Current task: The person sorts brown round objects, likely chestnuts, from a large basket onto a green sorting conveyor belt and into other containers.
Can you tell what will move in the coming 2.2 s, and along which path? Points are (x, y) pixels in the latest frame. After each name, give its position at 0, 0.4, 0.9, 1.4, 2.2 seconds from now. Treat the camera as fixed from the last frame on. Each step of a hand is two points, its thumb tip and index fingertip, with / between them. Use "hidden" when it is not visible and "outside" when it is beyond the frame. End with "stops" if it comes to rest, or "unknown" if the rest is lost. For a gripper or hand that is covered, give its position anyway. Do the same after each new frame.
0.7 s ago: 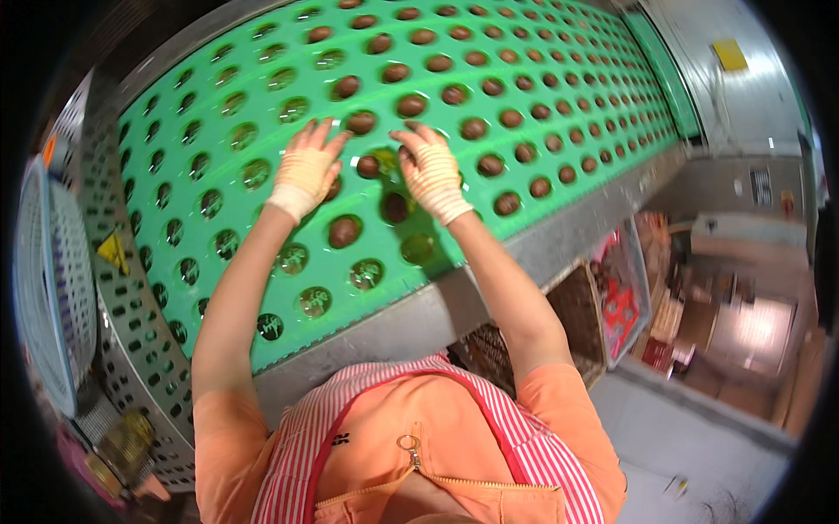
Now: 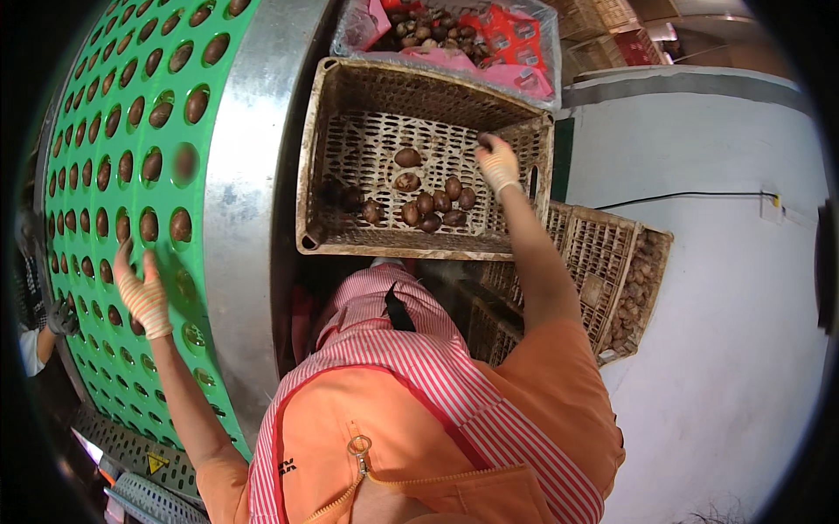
handful of brown round objects: (357, 202) (357, 202) (358, 205) (392, 191) (397, 167)
handful of brown round objects: (454, 190) (443, 186) (416, 173) (470, 155) (454, 157)
left hand: (145, 255)/(130, 243) (343, 215)/(357, 184) (350, 216)/(349, 192) (379, 203)/(396, 188) (410, 164)/(411, 146)
right hand: (472, 147)/(480, 134) (432, 200)/(443, 174) (416, 186)/(414, 166) (461, 163)/(479, 150) (443, 147)/(441, 139)

